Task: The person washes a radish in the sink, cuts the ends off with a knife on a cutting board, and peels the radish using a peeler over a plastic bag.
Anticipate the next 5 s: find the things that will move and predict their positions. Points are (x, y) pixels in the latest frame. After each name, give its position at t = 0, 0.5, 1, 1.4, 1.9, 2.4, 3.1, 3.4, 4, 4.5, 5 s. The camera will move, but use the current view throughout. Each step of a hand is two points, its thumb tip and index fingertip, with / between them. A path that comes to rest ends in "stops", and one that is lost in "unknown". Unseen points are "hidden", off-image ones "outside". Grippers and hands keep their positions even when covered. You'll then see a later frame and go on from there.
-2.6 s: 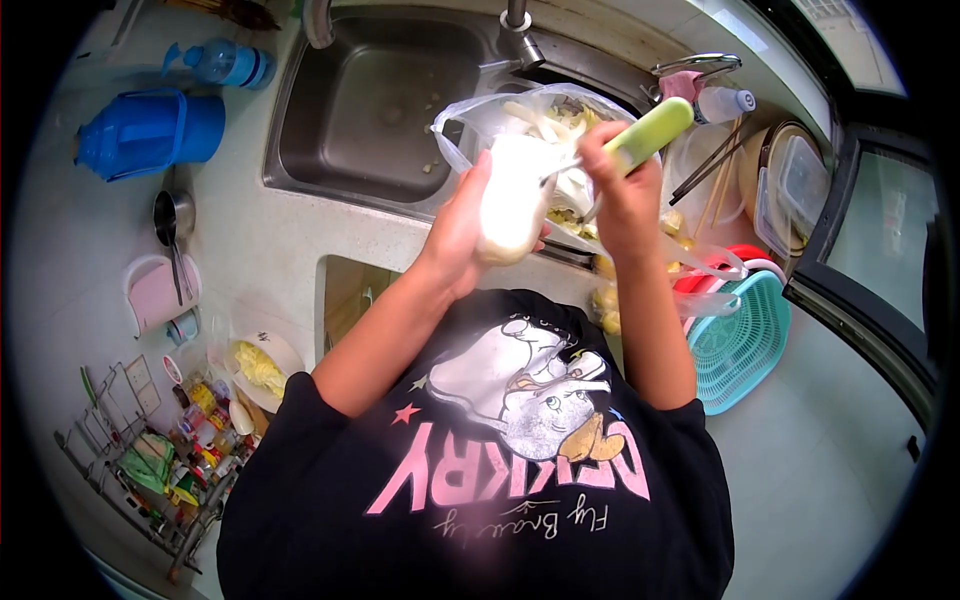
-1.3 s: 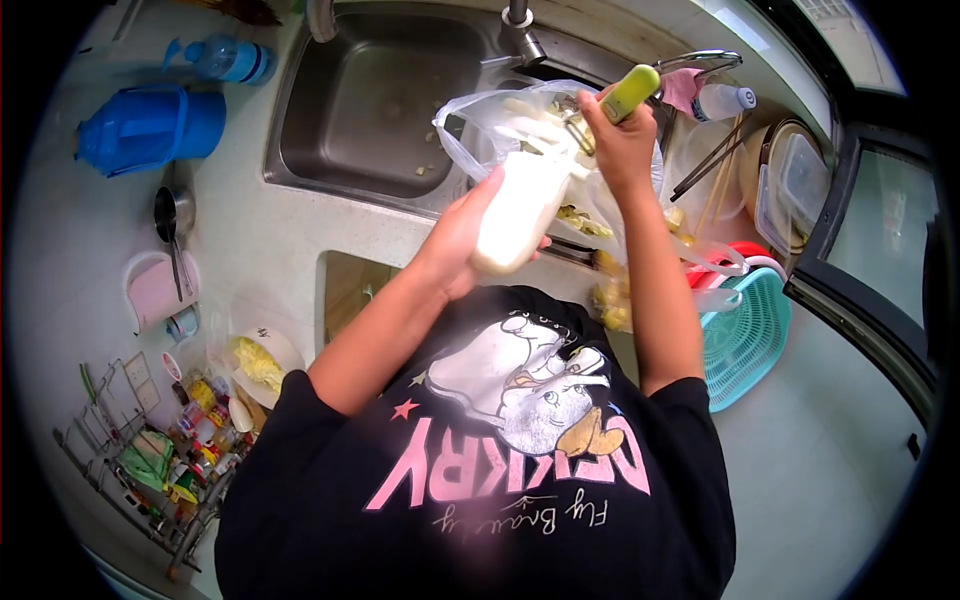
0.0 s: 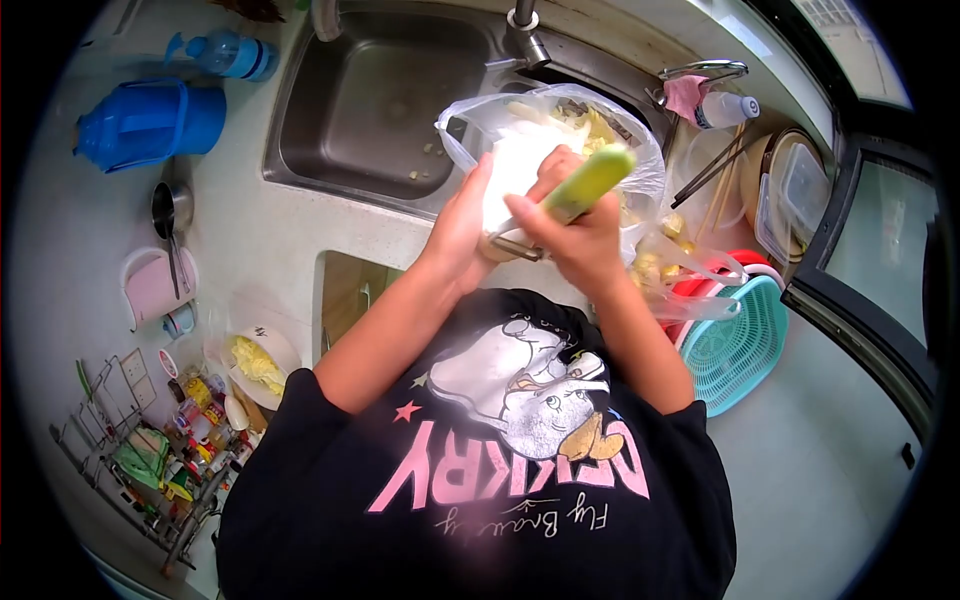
white radish: (510, 183) (511, 211) (519, 185) (515, 224) (520, 216) (527, 200) (523, 199) (526, 184) (518, 205) (518, 214) (523, 210)
green-handled peeler: (567, 201) (608, 106) (572, 193) (632, 115) (594, 177) (660, 152) (667, 119) (585, 189) (648, 168) (647, 107) (600, 161)
left hand: (485, 155)/(529, 162) (480, 171)/(524, 184) (490, 171)/(530, 175) (495, 183)/(518, 181) (504, 170)/(538, 178) (501, 158)/(543, 171) (492, 157)/(536, 172) (499, 159)/(554, 170) (494, 162)/(540, 169) (490, 168)/(537, 182) (503, 165)/(546, 172)
right hand: (511, 206)/(531, 205) (574, 102)/(585, 112) (519, 204)/(535, 203) (602, 107)/(622, 118) (545, 178)/(554, 181) (609, 137)/(615, 149) (625, 99)/(639, 118) (534, 195)/(550, 198) (583, 159)/(596, 169) (608, 94)/(621, 108) (547, 162)/(564, 171)

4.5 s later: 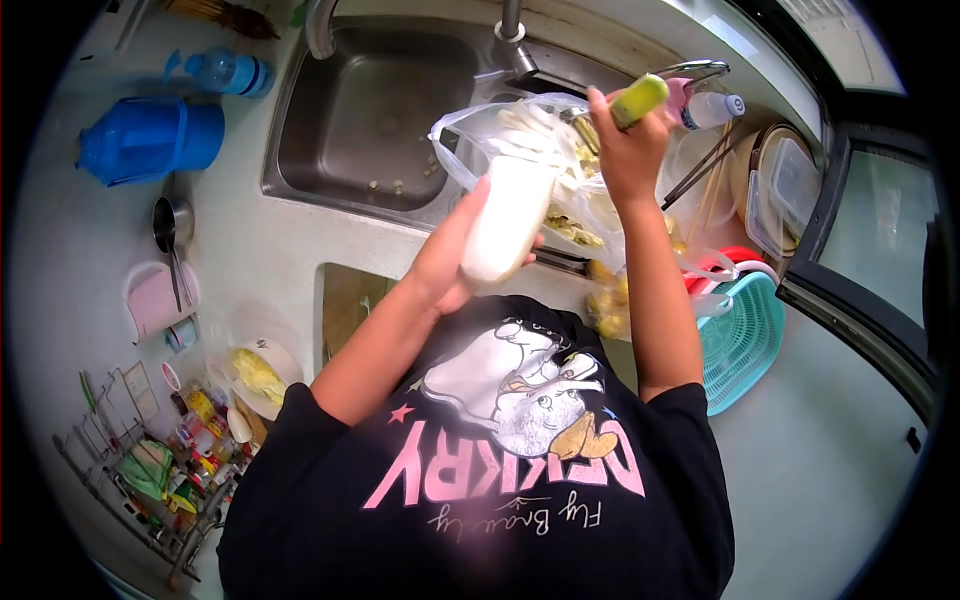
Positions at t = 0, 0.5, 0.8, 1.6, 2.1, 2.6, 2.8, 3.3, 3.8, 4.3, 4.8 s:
green-handled peeler: (629, 109) (581, 164) (636, 121) (637, 117) (584, 146) (622, 127) (641, 132) (582, 143) (616, 157) (613, 107) (555, 185)
left hand: (478, 176)/(524, 188) (490, 173)/(533, 178) (485, 186)/(531, 193) (477, 181)/(526, 192) (490, 169)/(542, 179) (484, 164)/(537, 174) (491, 160)/(529, 164) (465, 157)/(519, 164) (470, 151)/(528, 160) (486, 175)/(546, 193) (474, 171)/(525, 174)
right hand: (590, 99)/(603, 112) (531, 167)/(548, 175) (608, 101)/(622, 116) (600, 104)/(616, 113) (535, 151)/(553, 160) (585, 121)/(604, 127) (602, 118)/(605, 123) (560, 140)/(577, 139) (570, 166)/(562, 171) (575, 103)/(595, 118) (503, 201)/(517, 201)

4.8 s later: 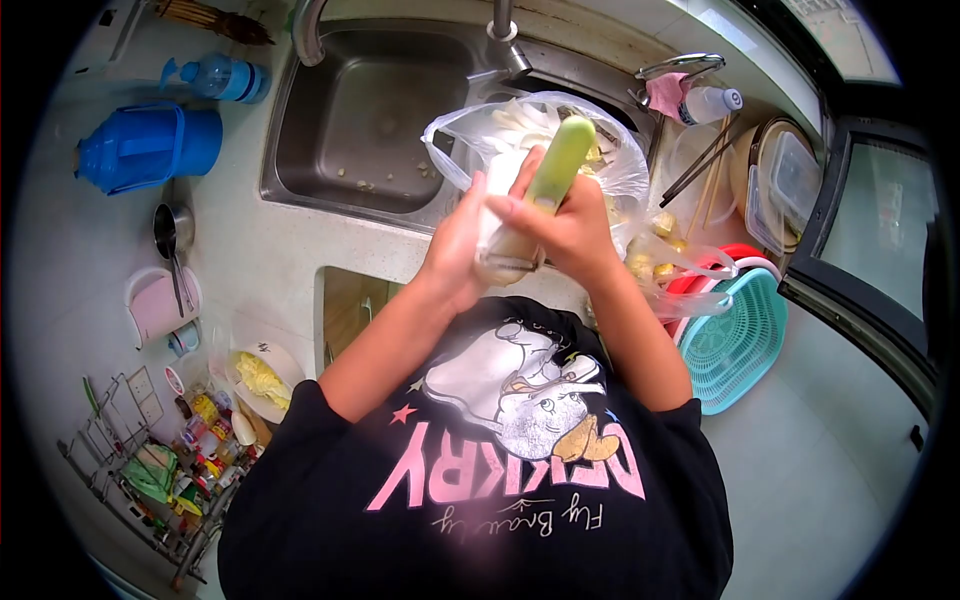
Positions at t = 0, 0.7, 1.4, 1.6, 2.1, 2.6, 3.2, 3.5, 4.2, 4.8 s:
green-handled peeler: (549, 186) (638, 131) (586, 100) (587, 139) (590, 137) (588, 182) (610, 123) (588, 172) (628, 147) (568, 110)
left hand: (470, 172)/(521, 175) (472, 170)/(533, 183) (471, 177)/(534, 191) (478, 173)/(525, 188) (491, 176)/(539, 194) (474, 166)/(528, 174) (488, 170)/(534, 179) (477, 166)/(527, 177) (476, 171)/(522, 182) (476, 181)/(524, 190)
right hand: (497, 203)/(512, 203) (577, 129)/(587, 134) (553, 103)/(572, 109) (572, 131)/(590, 132) (545, 142)/(549, 149) (538, 192)/(546, 193) (580, 120)/(603, 122) (530, 184)/(543, 183) (567, 150)/(581, 154) (527, 117)/(549, 121)

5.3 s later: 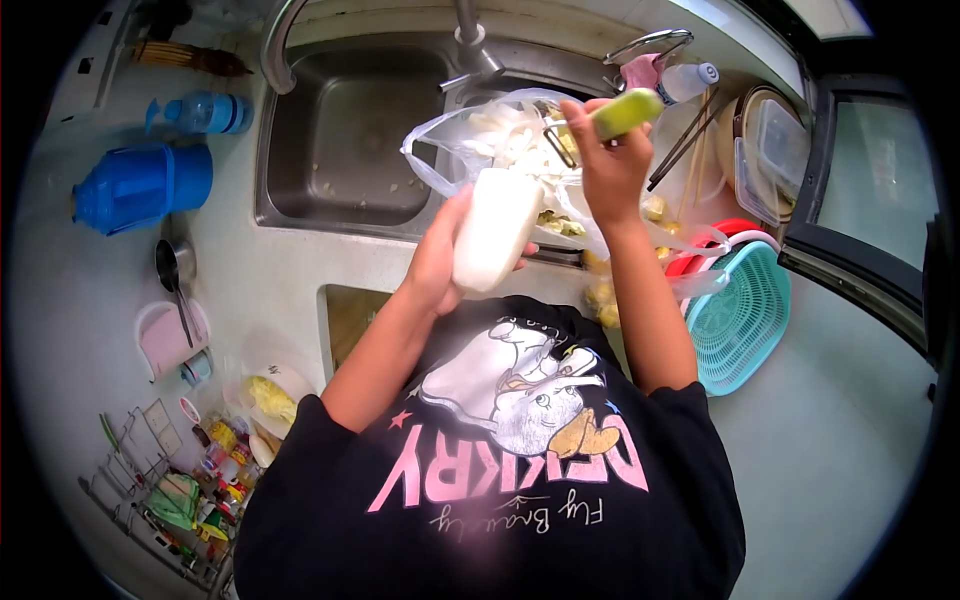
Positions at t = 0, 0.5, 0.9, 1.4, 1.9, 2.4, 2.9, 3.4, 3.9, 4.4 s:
white radish: (495, 228) (498, 230) (485, 212) (498, 220) (486, 196) (489, 222) (494, 208) (464, 210) (471, 215) (500, 236)
green-handled peeler: (610, 122) (570, 125) (601, 134) (577, 93) (531, 193) (590, 99) (559, 162) (588, 120) (614, 140) (604, 219)
left hand: (464, 186)/(517, 194) (462, 184)/(521, 195) (449, 168)/(507, 174) (462, 180)/(512, 185) (455, 166)/(512, 168) (452, 182)/(512, 185) (456, 167)/(509, 162) (426, 174)/(472, 173) (432, 171)/(491, 173) (453, 193)/(508, 181)
right hand: (563, 114)/(582, 121) (517, 136)/(528, 144) (549, 133)/(560, 138) (535, 97)/(551, 107) (484, 212)/(502, 206) (554, 97)/(574, 101) (508, 174)/(523, 180) (548, 117)/(563, 126) (581, 125)/(570, 129) (545, 243)/(557, 230)

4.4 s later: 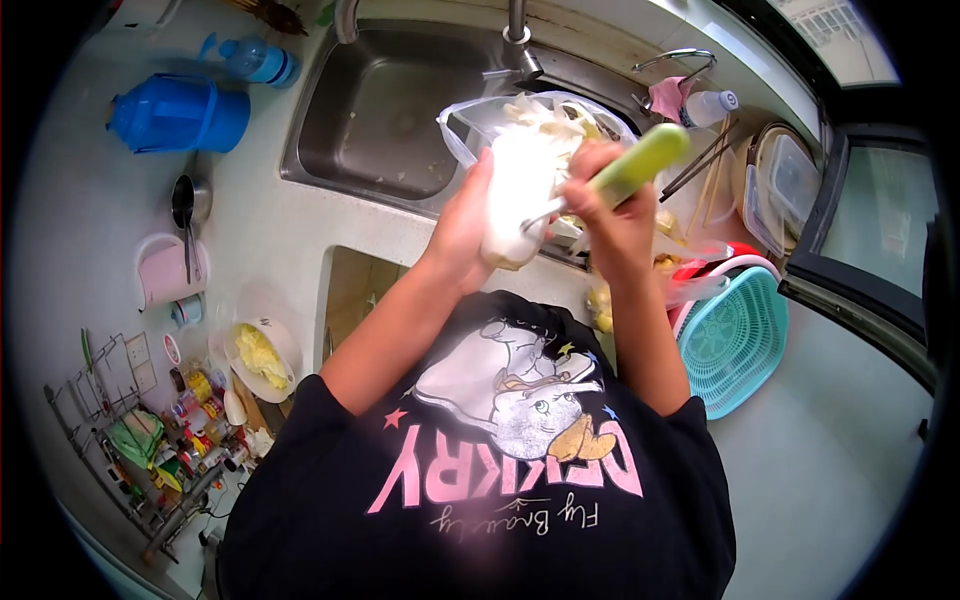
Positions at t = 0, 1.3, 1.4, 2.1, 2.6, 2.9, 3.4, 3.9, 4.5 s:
white radish: (519, 201) (502, 192) (502, 186) (496, 188) (507, 165) (503, 177) (499, 184) (489, 174) (499, 207)
green-handled peeler: (618, 180) (597, 102) (612, 110) (608, 119) (543, 162) (569, 113) (622, 121) (615, 128) (588, 107)
left hand: (483, 151)/(533, 155) (489, 141)/(531, 169) (487, 138)/(530, 166) (483, 131)/(524, 161) (494, 126)/(540, 148) (484, 127)/(531, 148) (480, 136)/(518, 156) (473, 122)/(515, 150) (485, 156)/(524, 181)
right hand: (562, 192)/(574, 186) (567, 98)/(590, 108) (586, 106)/(607, 116) (584, 111)/(598, 124) (491, 163)/(507, 171) (518, 113)/(527, 124) (591, 108)/(606, 119) (594, 113)/(579, 120) (555, 103)/(568, 116)

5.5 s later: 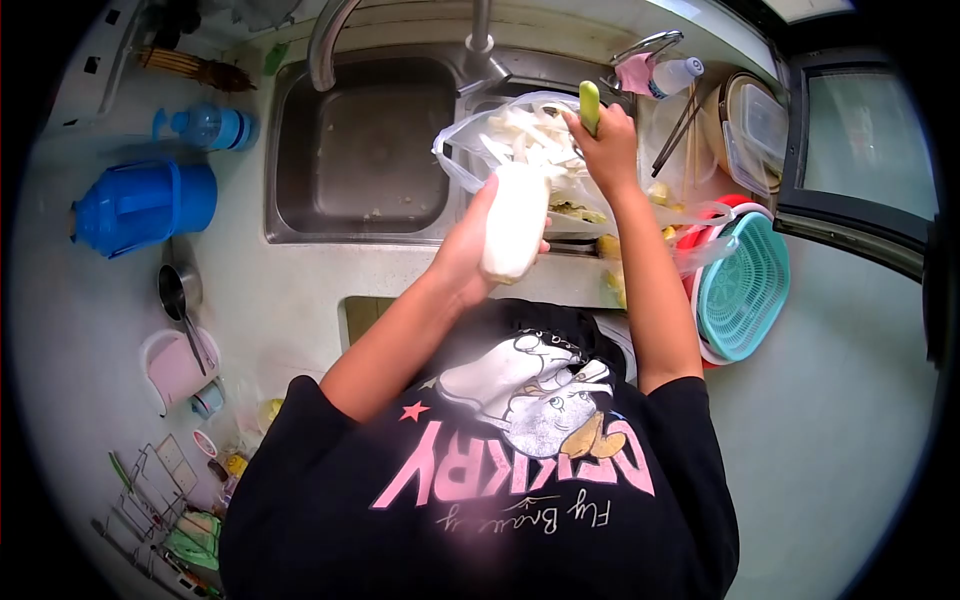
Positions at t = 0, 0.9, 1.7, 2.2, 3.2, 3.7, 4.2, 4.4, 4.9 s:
white radish: (516, 222) (512, 220) (518, 233) (506, 218) (508, 212) (504, 212) (489, 219) stops
green-handled peeler: (590, 115) (609, 119) (589, 114) (593, 177) (583, 180) (534, 147) (615, 116) (634, 120) (533, 157)
left hand: (490, 175)/(532, 184) (490, 177)/(534, 188) (490, 196)/(533, 200) (474, 174)/(530, 184) (473, 174)/(524, 175) (472, 169)/(510, 168) (459, 177)/(511, 188) (466, 168)/(519, 180) (467, 169)/(518, 173)
right hand: (573, 116)/(589, 122) (577, 114)/(591, 124) (563, 112)/(585, 122) (545, 183)/(549, 189) (537, 180)/(545, 189) (497, 160)/(513, 169) (587, 108)/(582, 121) (621, 104)/(607, 117) (488, 170)/(505, 177)

